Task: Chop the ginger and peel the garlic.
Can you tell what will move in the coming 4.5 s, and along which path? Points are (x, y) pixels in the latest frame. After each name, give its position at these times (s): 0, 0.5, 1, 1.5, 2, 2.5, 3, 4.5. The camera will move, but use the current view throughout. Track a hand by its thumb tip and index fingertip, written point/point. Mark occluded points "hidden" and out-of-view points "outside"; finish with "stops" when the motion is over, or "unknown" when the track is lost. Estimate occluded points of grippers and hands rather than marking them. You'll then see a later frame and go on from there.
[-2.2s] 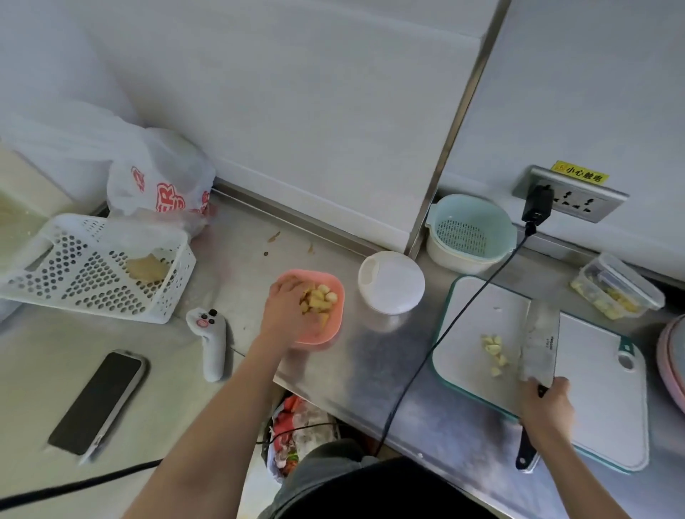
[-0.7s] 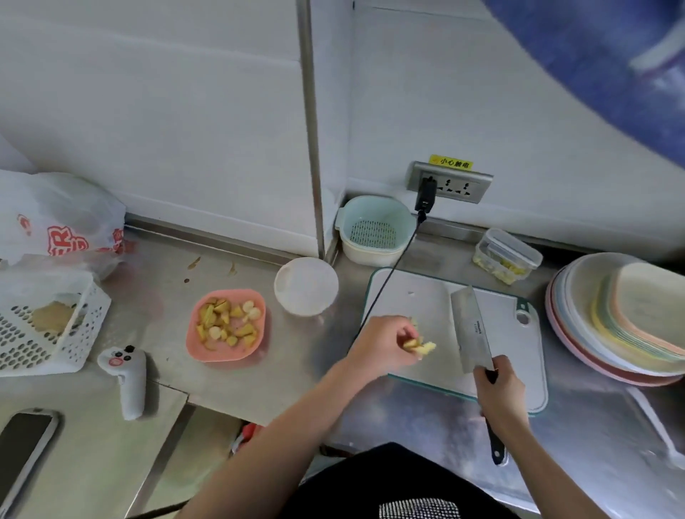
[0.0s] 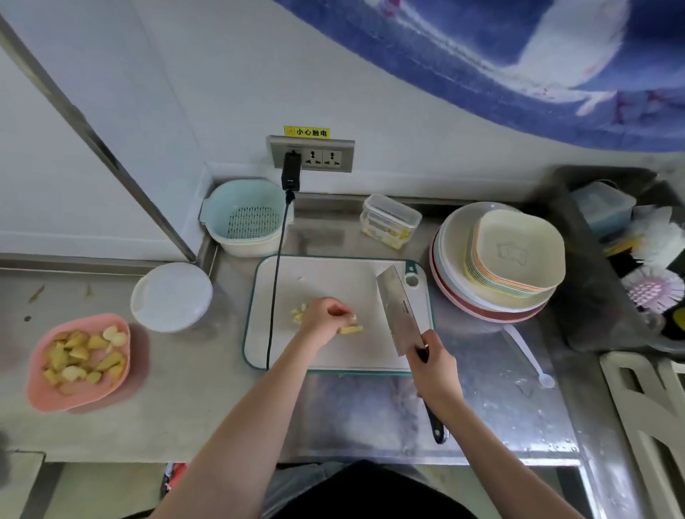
cleaver with black handle: (407, 334) (395, 328) (374, 328) (368, 325) (363, 325) (361, 322) (369, 319) (364, 316)
left hand: (350, 322)/(344, 315) (347, 339)/(344, 311) (346, 328)/(345, 323) stops
right hand: (414, 349)/(419, 354) (402, 340)/(411, 348) (382, 349)/(386, 351) (377, 349)/(379, 350) (373, 349)/(374, 346) (371, 345)/(370, 340) (377, 337)/(381, 335) (365, 330)/(371, 330)

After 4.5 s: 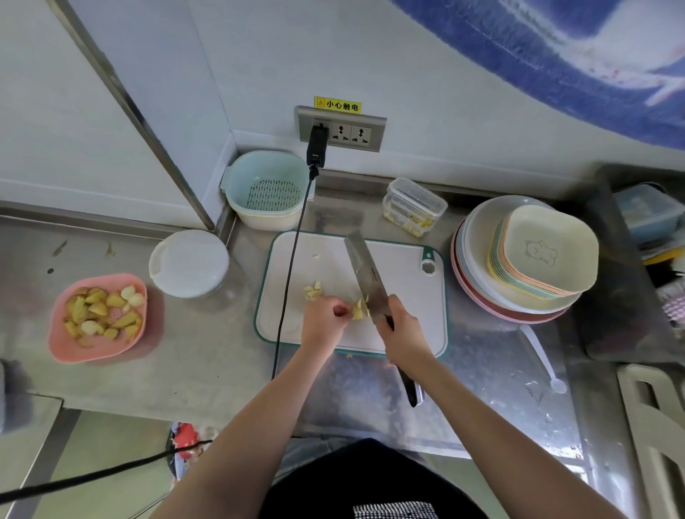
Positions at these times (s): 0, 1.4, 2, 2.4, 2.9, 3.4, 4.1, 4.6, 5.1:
cleaver with black handle: (378, 302) (377, 306) (371, 311) (386, 307) (403, 307) (390, 312) (382, 305) (367, 278) (335, 299)
handful of yellow ginger pieces: (359, 310) (365, 305) (365, 305) (365, 305) (365, 305) (365, 305) (365, 305) (365, 305) (332, 312)
left hand: (357, 313)/(353, 312) (324, 321)/(326, 314) (328, 323)/(329, 314) (341, 310)/(342, 306) (339, 324)/(349, 314) (330, 333)/(341, 305) (314, 318)/(288, 275) (295, 329)/(277, 289) (286, 330)/(270, 291)
right hand: (378, 317)/(384, 317) (384, 323)/(387, 322) (381, 331)/(381, 324) (388, 321)/(395, 326) (408, 327)/(404, 325) (398, 339)/(398, 332) (382, 341)/(382, 320) (373, 292)/(374, 287) (368, 319)/(353, 299)

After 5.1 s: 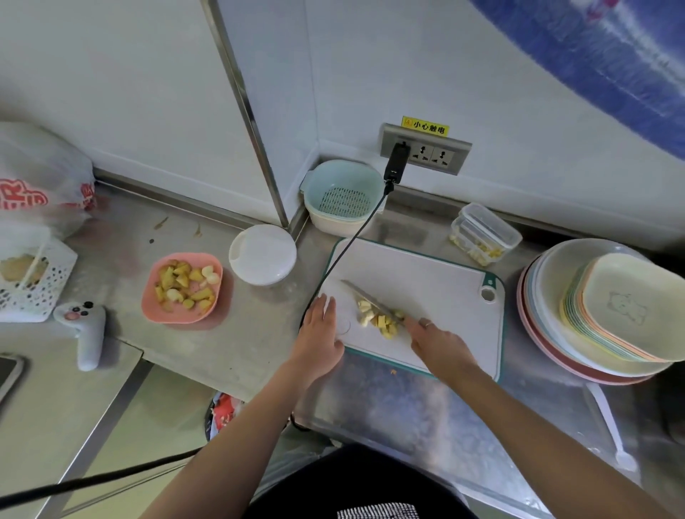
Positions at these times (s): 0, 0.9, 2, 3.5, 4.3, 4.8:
cleaver with black handle: (387, 312) (423, 331) (399, 331) (474, 340) (485, 337) (471, 331)
handful of yellow ginger pieces: (386, 325) (367, 326) stops
left hand: (336, 333)/(328, 292) (218, 282)/(219, 285) (170, 296)/(180, 281) (429, 324)/(430, 330) (446, 335)/(447, 324) (446, 337)/(440, 335)
right hand: (418, 339)/(405, 316) (423, 358)/(427, 361) (396, 351)/(400, 357) (475, 356)/(482, 364) (483, 353)/(487, 360) (474, 349)/(479, 356)

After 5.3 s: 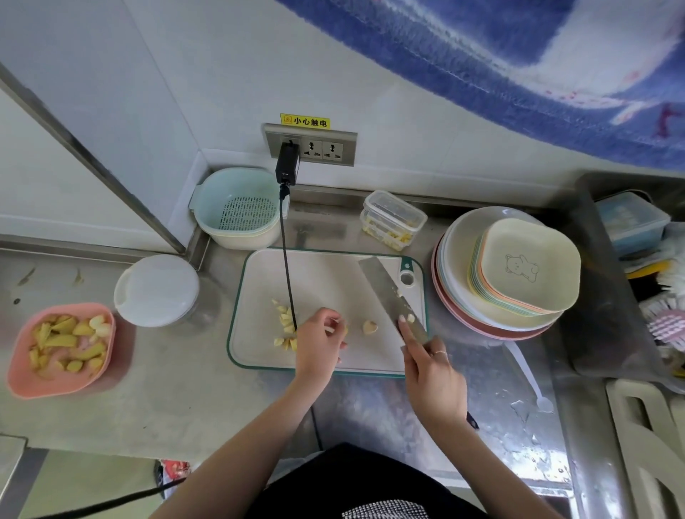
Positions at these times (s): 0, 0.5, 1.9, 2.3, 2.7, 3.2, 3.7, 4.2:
cleaver with black handle: (408, 321) (393, 339) (397, 350) (357, 337) (348, 345) (332, 346) (380, 328) (383, 331)
small yellow ginger chunk: (388, 324) (388, 324) (388, 324) (388, 324) (455, 420) (398, 369) (330, 309) (330, 309)
left hand: (343, 321)/(342, 320) (347, 322)/(356, 307) (315, 341)/(331, 316) (344, 317)/(355, 326) (337, 319)/(344, 329) (320, 321)/(327, 328) (350, 317)/(362, 324) (371, 330)/(362, 334)
right hand: (405, 350)/(400, 318) (388, 370)/(380, 337) (389, 380)/(384, 347) (399, 360)/(402, 330) (455, 435)/(464, 433) (400, 339)/(389, 315) (382, 356)/(381, 331) (390, 352)/(380, 347)

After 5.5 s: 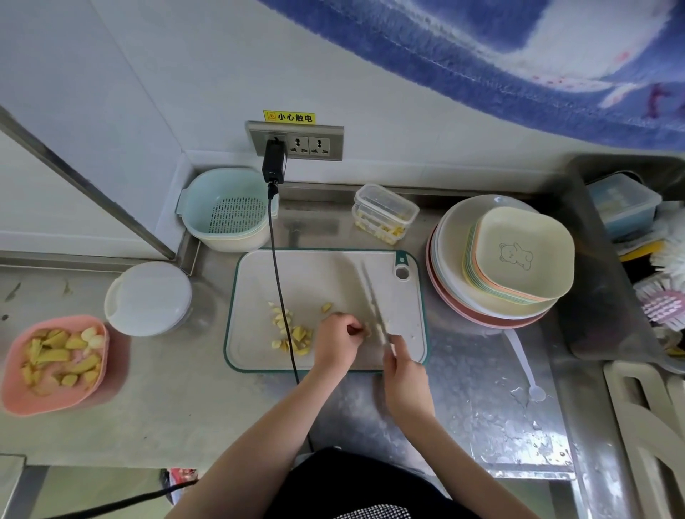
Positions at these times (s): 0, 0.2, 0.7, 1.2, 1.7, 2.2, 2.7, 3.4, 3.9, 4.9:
cleaver with black handle: (381, 326) (411, 327) (421, 330) (420, 331) (414, 333) (395, 333) (378, 338) stops
pale garlic clove: (366, 330) (391, 315) (397, 322) (398, 327) (396, 321) (383, 306) (359, 277) (360, 272) (359, 266) (354, 275)
left hand: (364, 329)/(362, 328) (359, 325)/(361, 316) (389, 321)/(394, 316) (398, 325)/(397, 319) (389, 329)/(396, 311) (370, 296)/(366, 292) (358, 278)/(364, 270) (353, 280)/(363, 260) (358, 274)/(359, 251) (354, 277)/(365, 254)
right hand: (387, 346)/(382, 338) (419, 336)/(409, 345) (432, 338)/(424, 356) (432, 339)/(424, 357) (426, 342)/(415, 350) (404, 339)/(401, 357) (389, 281)/(384, 286) (364, 272)/(363, 264) (370, 272)/(366, 270) (366, 277)/(369, 273)

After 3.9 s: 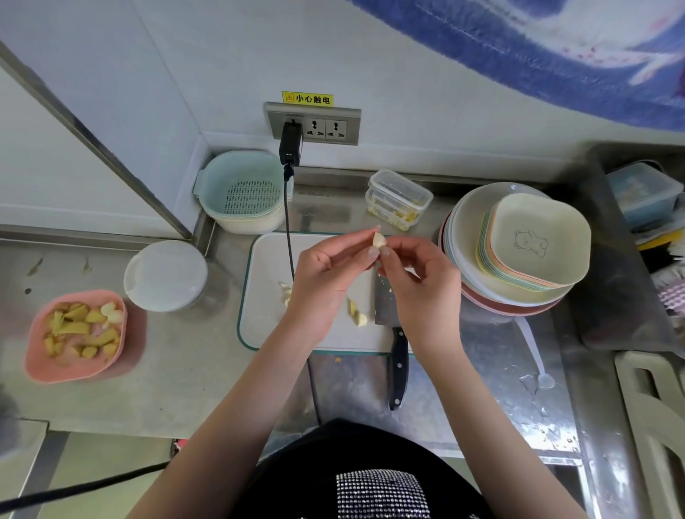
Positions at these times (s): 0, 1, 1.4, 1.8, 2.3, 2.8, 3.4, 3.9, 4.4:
pale garlic clove: (379, 241) (375, 248) (374, 254) (376, 255) (379, 263) (376, 274) (375, 263) (373, 263) (374, 254)
left hand: (377, 251)/(378, 229) (372, 253)/(384, 230) (372, 261)/(382, 242) (375, 258)/(391, 240) (378, 266)/(394, 251) (376, 275)/(391, 260) (371, 262)/(389, 254) (377, 272)/(389, 251) (379, 254)/(394, 251)
right hand: (388, 249)/(383, 247) (384, 254)/(387, 249) (379, 263)/(382, 261) (385, 258)/(387, 253) (387, 265)/(389, 261) (383, 270)/(384, 268) (385, 264)/(390, 261) (388, 260)/(383, 249) (389, 253)/(386, 242)

